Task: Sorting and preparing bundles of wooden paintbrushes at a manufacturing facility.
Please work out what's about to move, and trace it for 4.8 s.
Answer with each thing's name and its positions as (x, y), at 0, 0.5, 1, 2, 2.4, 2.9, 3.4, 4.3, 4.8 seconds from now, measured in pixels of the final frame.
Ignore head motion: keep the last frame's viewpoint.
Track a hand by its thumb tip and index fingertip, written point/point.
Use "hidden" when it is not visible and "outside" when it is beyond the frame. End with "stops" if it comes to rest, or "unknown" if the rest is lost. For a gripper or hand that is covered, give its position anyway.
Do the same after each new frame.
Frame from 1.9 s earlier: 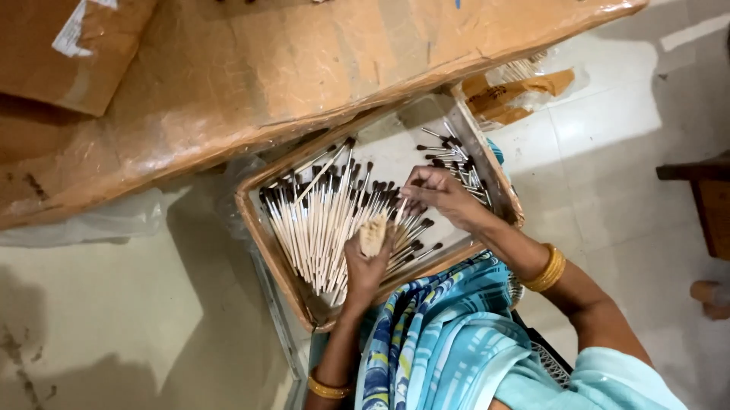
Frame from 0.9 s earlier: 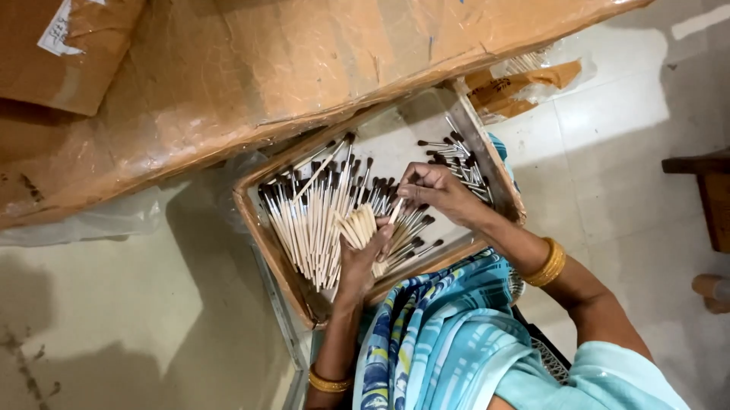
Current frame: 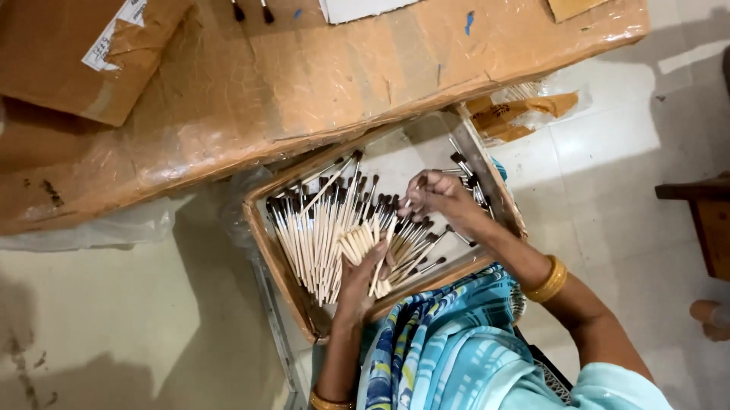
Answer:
bundle of wooden handles: (363, 246) (392, 260) (359, 262) (363, 265) (347, 256) (368, 241) (355, 271) (368, 263) (355, 254)
brush head with metal ferrule: (409, 202) (405, 216) hidden hidden hidden hidden hidden hidden hidden
left hand: (380, 250)/(390, 238) (389, 261)/(386, 236) (374, 261)/(361, 242) (371, 270)/(367, 253) (367, 257)/(365, 243) (390, 244)/(391, 235) (366, 272)/(357, 254) (373, 269)/(371, 251) (377, 254)/(379, 240)
right hand: (414, 192)/(411, 193) (437, 178)/(420, 179) (438, 157)/(435, 139) (438, 180)/(437, 169) (439, 160)/(437, 140) (412, 208)/(412, 208) (447, 172)/(439, 160) (418, 196)/(417, 196) (412, 193)/(407, 194)

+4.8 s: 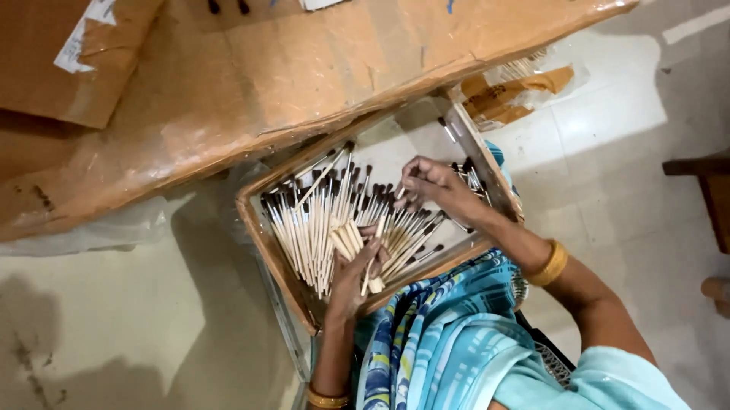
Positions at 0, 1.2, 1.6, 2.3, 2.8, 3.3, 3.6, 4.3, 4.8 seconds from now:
bundle of wooden handles: (352, 245) (349, 242) (361, 246) (372, 254) (359, 238) (376, 240) (366, 254) (369, 220) (373, 222)
brush head with metal ferrule: hidden (397, 191) (399, 212) hidden hidden hidden hidden hidden hidden
brush head with metal ferrule: hidden hidden hidden hidden (412, 183) (406, 203) hidden hidden hidden
left hand: (374, 245)/(376, 230) (370, 243)/(371, 227) (385, 248)/(387, 233) (384, 257)/(382, 242) (380, 239)/(381, 223) (392, 240)/(392, 227) (370, 256)/(367, 242) (384, 226)/(390, 223) (394, 229)/(398, 220)
right hand: (406, 182)/(403, 183) (401, 185)/(397, 183) (402, 204)/(400, 205) (454, 195)/(445, 178) (417, 172)/(416, 169) (408, 195)/(407, 197) (434, 150)/(420, 137) (431, 152)/(423, 141) (416, 182)/(416, 186)

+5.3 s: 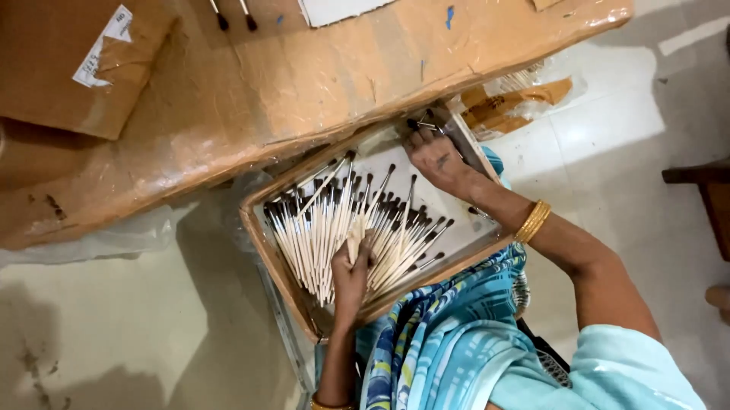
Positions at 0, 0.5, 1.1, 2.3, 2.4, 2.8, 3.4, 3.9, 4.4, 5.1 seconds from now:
bundle of wooden handles: (357, 239) (366, 235) (364, 255) (349, 277) (342, 277) (368, 242) (359, 263) (359, 247) (366, 249) (345, 253)
brush head with metal ferrule: hidden hidden hidden hidden hidden hidden hidden (395, 198) (397, 212) hidden
left hand: (369, 246)/(373, 242) (385, 235)/(390, 221) (370, 265)/(361, 247) (357, 280)/(349, 263) (353, 279)/(352, 262) (384, 242)/(390, 228) (365, 263)/(362, 252) (372, 249)/(376, 239) (387, 249)/(387, 240) (359, 258)/(364, 237)
right hand: (422, 153)/(409, 133) (411, 180)/(410, 185) (440, 182)/(436, 169) (426, 138)/(421, 121) (428, 135)/(420, 119) (407, 192)/(404, 191) (409, 149)/(421, 141) (399, 190)/(394, 190) (399, 209)/(399, 211) (400, 167)/(397, 166)

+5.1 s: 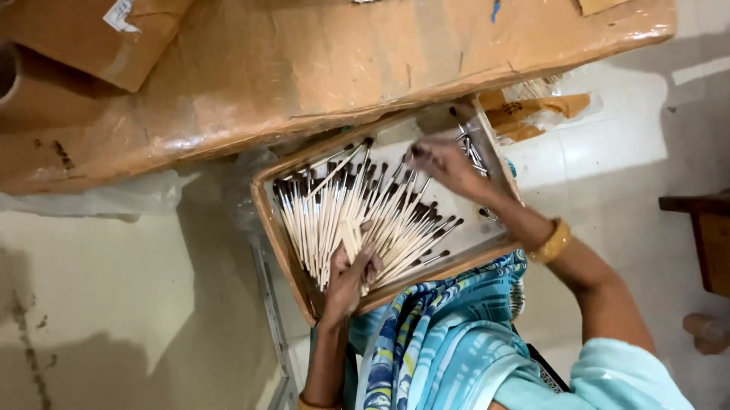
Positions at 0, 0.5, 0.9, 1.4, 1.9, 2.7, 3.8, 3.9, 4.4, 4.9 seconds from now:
bundle of wooden handles: (352, 240) (367, 238) (371, 235) (347, 263) (375, 232) (376, 235) (378, 233) (378, 236) (367, 242) (365, 243)
brush head with metal ferrule: (414, 154) (409, 198) (409, 206) hidden hidden hidden hidden hidden hidden hidden
brush head with metal ferrule: hidden hidden hidden hidden (415, 194) (417, 210) hidden hidden hidden hidden
left hand: (367, 247)/(373, 226) (385, 242)/(391, 225) (394, 241)/(398, 230) (361, 264)/(360, 255) (389, 238)/(396, 222) (394, 240)/(399, 230) (387, 241)/(395, 229) (388, 242)/(395, 231) (367, 248)/(369, 234) (374, 252)/(378, 235)
right hand: (415, 160)/(412, 158) (416, 189)/(412, 190) (409, 205)/(409, 207) (455, 161)/(449, 144) (421, 180)/(417, 181) (424, 198)/(422, 201) (416, 193)/(411, 192) (416, 198)/(411, 198) (429, 181)/(421, 173) (412, 183)/(406, 181)

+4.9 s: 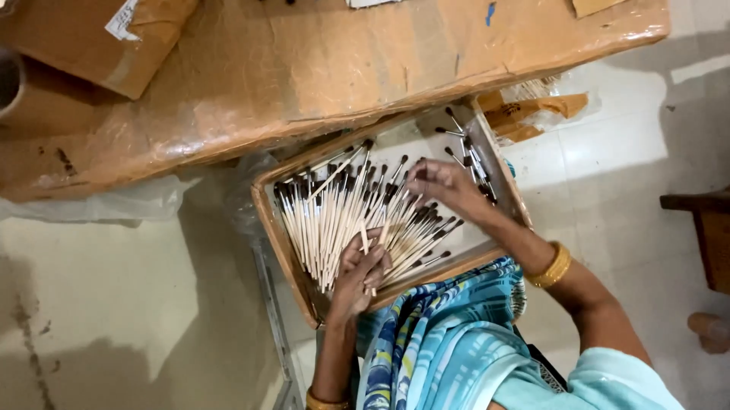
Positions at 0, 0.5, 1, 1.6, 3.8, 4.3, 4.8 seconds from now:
bundle of wooden handles: (367, 243) (383, 240) (363, 251) (399, 232) hidden hidden hidden
taped tray of paintbrushes: (390, 210) (390, 210) (390, 210) (390, 210) (393, 226) (375, 214) (377, 210)
brush head with metal ferrule: (408, 180) (404, 204) hidden hidden hidden hidden hidden
brush head with metal ferrule: hidden hidden (436, 169) (413, 209) hidden hidden hidden
left hand: (376, 251)/(380, 234) (391, 243)/(393, 234) (365, 261)/(365, 247) (398, 242)/(401, 237) (287, 212)/(253, 208) (276, 206)/(249, 198) (283, 208)/(254, 195)
right hand: (414, 183)/(408, 181) (404, 204)/(404, 205) (443, 178)/(442, 174) (414, 207)/(412, 208) unknown

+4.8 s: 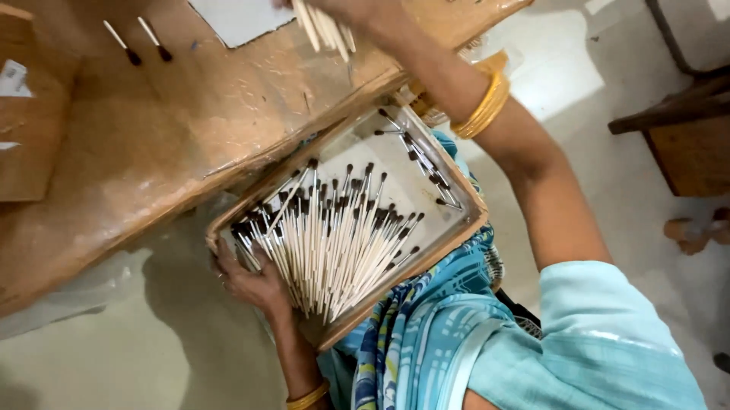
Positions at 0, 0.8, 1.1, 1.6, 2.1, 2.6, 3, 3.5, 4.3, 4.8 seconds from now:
bundle of wooden handles: (323, 23) (282, 76) (239, 143) (346, 202) (373, 246) (383, 252) (384, 253) (380, 256) (386, 252) (380, 257)
small bunch of wooden handles: hidden hidden hidden hidden hidden hidden hidden (417, 224) (439, 250) (433, 248)
taped tray of paintbrushes: (348, 222) (374, 241) stops
left hand: (253, 244)/(220, 239) (321, 167)/(294, 139) (270, 177)/(242, 164) (371, 236)/(350, 204) (388, 243)/(387, 235) (398, 254)/(395, 240) (394, 254)/(390, 240) (399, 254)/(390, 238) (389, 254)/(388, 243) (393, 260)/(393, 240)
right hand: (277, 12)/(284, 18) (299, 122)/(296, 71) (280, 141)/(276, 117) (366, 235)/(339, 193) (409, 274)/(407, 267) (426, 272)/(403, 267) (420, 280)/(401, 273) (410, 239)/(406, 230) (425, 270)/(399, 261) (419, 261)/(402, 263)

